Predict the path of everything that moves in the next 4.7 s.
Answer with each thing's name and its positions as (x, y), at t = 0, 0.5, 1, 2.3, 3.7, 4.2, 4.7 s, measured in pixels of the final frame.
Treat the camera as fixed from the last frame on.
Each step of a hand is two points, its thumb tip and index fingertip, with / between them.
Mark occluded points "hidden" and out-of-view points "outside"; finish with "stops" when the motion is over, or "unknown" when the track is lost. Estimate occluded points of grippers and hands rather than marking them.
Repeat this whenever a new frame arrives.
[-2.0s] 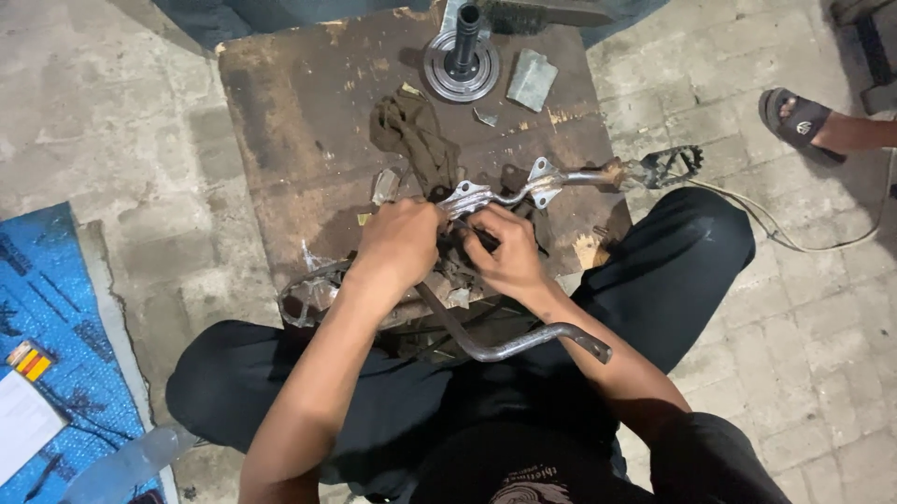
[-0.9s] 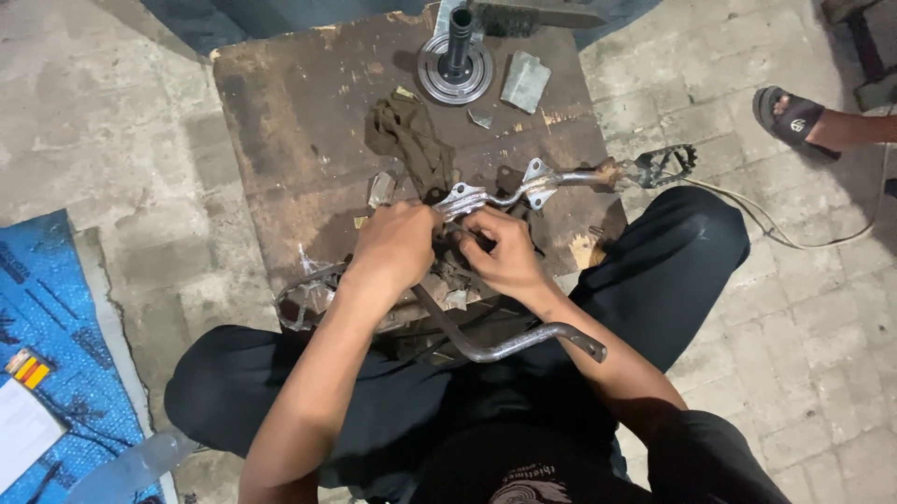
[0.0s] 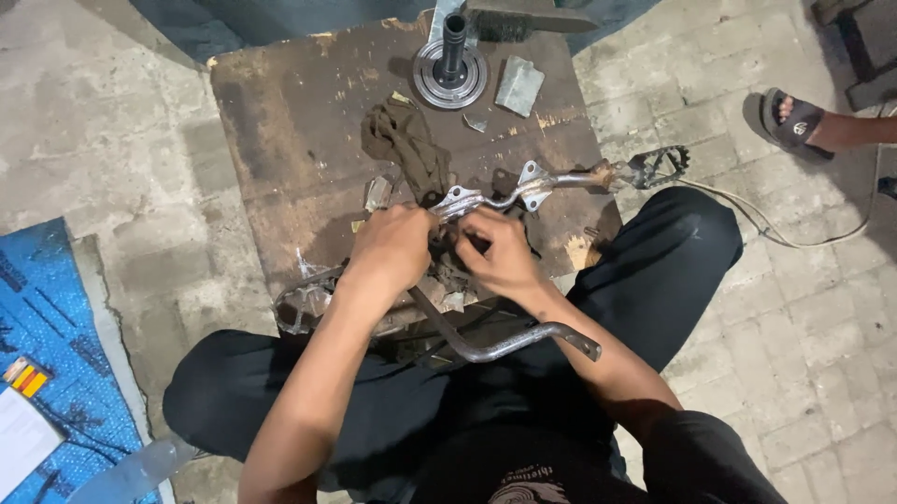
left hand: (412, 251)/(423, 242) (409, 251)/(424, 243) (411, 245)/(425, 237) (412, 249)/(425, 208) (402, 223)/(415, 208) (426, 219)/(425, 203) (427, 221)/(436, 209)
right hand: (458, 239)/(458, 239) (459, 239)/(458, 236) (455, 241)/(452, 243) (453, 224)/(457, 217) (450, 229)/(442, 221) (455, 225)/(448, 223) (458, 223)/(459, 225)

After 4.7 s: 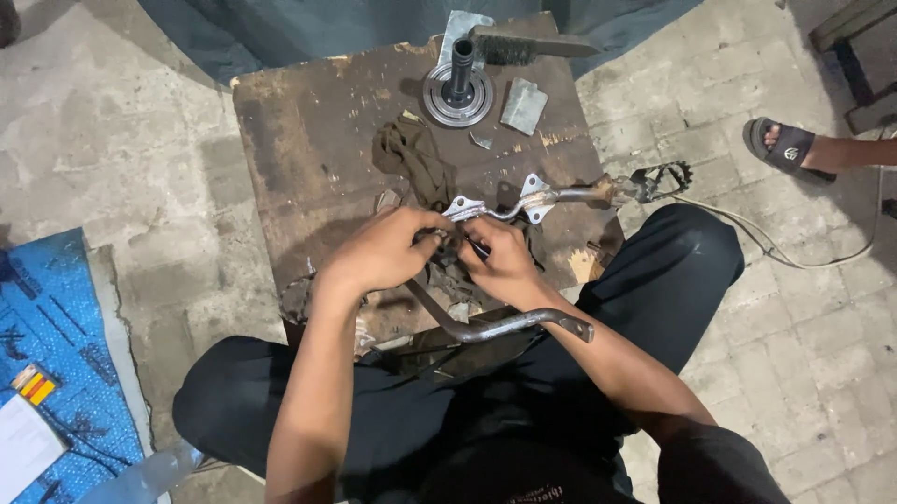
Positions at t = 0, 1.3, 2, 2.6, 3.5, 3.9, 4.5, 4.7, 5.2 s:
small folded piece of sandpaper: hidden hidden (539, 234) (564, 225) (570, 225) (577, 229) (580, 245) (578, 247) (571, 240)
left hand: (436, 237)/(444, 226) (434, 348)/(445, 218) (429, 287)/(451, 237) (477, 266)/(485, 246) (543, 236)/(531, 210) (531, 225)/(506, 229) (532, 247)/(508, 238) (532, 252)/(508, 242) (528, 244)/(508, 237)
right hand: (465, 240)/(466, 242) (464, 230)/(462, 224) (537, 229)/(532, 235) (566, 227)/(566, 218) (566, 234)/(577, 213) (584, 226)/(588, 227) (561, 283)/(575, 238) (561, 277)/(575, 243) (559, 262)/(571, 236)

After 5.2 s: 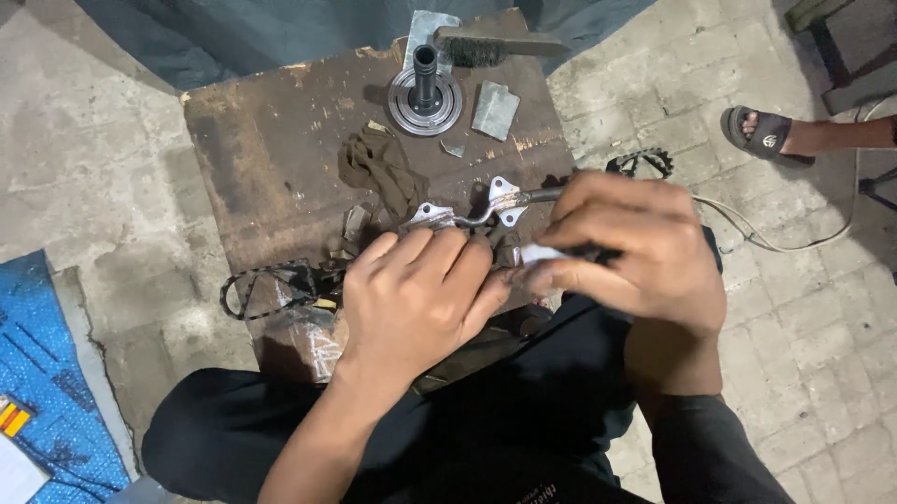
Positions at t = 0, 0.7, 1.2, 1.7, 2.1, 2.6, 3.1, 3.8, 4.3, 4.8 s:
small folded piece of sandpaper: (544, 255) (548, 274) (558, 252) (551, 282) (548, 278) (536, 248) (539, 242) (540, 253) stops
left hand: (499, 259)/(477, 253) (502, 272)/(481, 255) (503, 270)/(474, 264) (501, 278)/(476, 271) (498, 279)/(475, 270) (498, 255)/(493, 210) (510, 250)/(499, 216) (516, 256)/(498, 237) stops
right hand: (531, 279)/(543, 250) (528, 306)/(545, 270) (541, 278)/(548, 240) (527, 317)/(552, 284) (527, 313)/(546, 275) (534, 260)/(529, 244) (532, 259)/(526, 245) (526, 252)/(534, 237) (525, 244)/(539, 237) (525, 251)/(538, 242)

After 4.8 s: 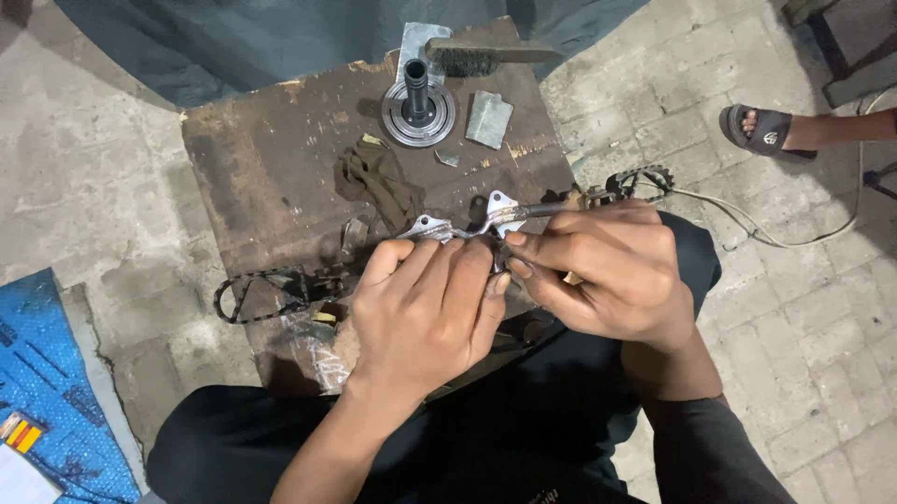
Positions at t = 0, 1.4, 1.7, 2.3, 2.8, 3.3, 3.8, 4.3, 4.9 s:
small folded piece of sandpaper: (530, 262) (533, 288) (530, 270) (533, 285) stops
left hand: (501, 263)/(483, 241) (515, 293)/(492, 247) (504, 279)/(491, 247) (514, 292)/(489, 239) (512, 293)/(492, 241) (513, 287)/(492, 239) (513, 291)/(494, 241) stops
right hand: (513, 259)/(524, 250) (530, 306)/(539, 289) (527, 288)/(533, 267) (526, 303)/(535, 284) stops

